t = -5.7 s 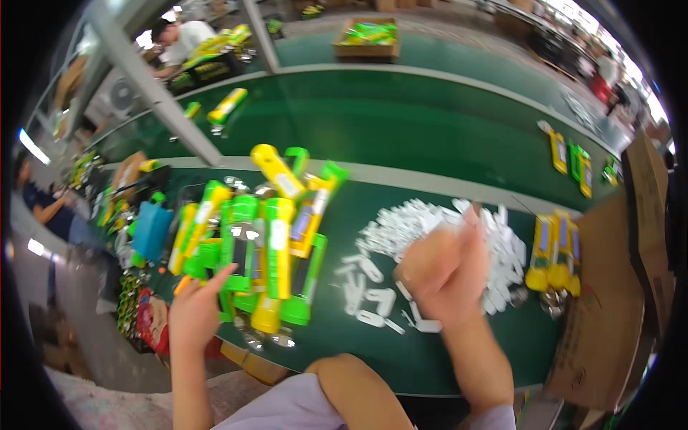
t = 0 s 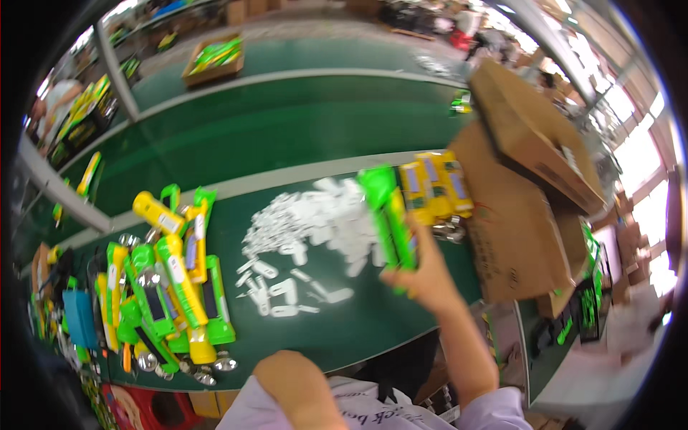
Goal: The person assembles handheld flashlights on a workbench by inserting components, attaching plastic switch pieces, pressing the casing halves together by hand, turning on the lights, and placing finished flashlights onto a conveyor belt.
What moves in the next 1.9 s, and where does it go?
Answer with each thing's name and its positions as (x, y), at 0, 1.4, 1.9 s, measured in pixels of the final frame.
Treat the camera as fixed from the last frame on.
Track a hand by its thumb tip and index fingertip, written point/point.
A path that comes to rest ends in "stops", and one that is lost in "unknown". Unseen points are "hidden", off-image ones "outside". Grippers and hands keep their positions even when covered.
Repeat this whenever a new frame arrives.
green and yellow flashlight: (391, 224) (362, 355) (342, 338)
right hand: (381, 274)/(407, 216) (393, 346)/(372, 338) (378, 324)/(352, 311)

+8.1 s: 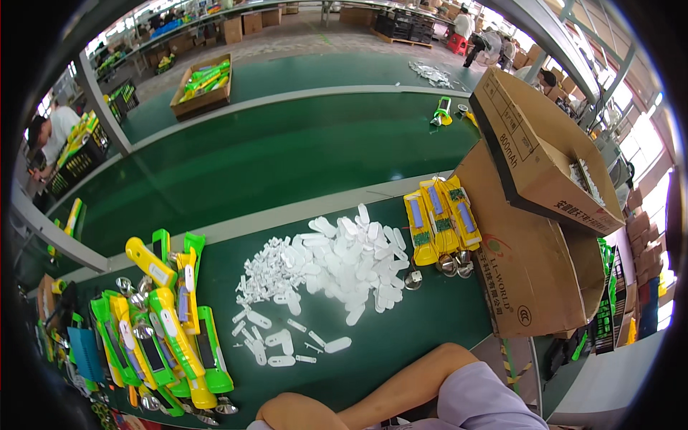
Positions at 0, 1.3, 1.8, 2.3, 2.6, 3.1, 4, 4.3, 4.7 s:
green and yellow flashlight: hidden hidden hidden (406, 97) (346, 125) (430, 352) (369, 381) (367, 387) (369, 392)
right hand: (325, 416)/(320, 409) (399, 244)/(391, 236) (391, 252)/(384, 243) (330, 334)/(317, 323) (315, 372)/(302, 371) (433, 307)/(389, 342) (386, 369)/(370, 343) (399, 370)/(386, 341) (413, 376)/(385, 362)

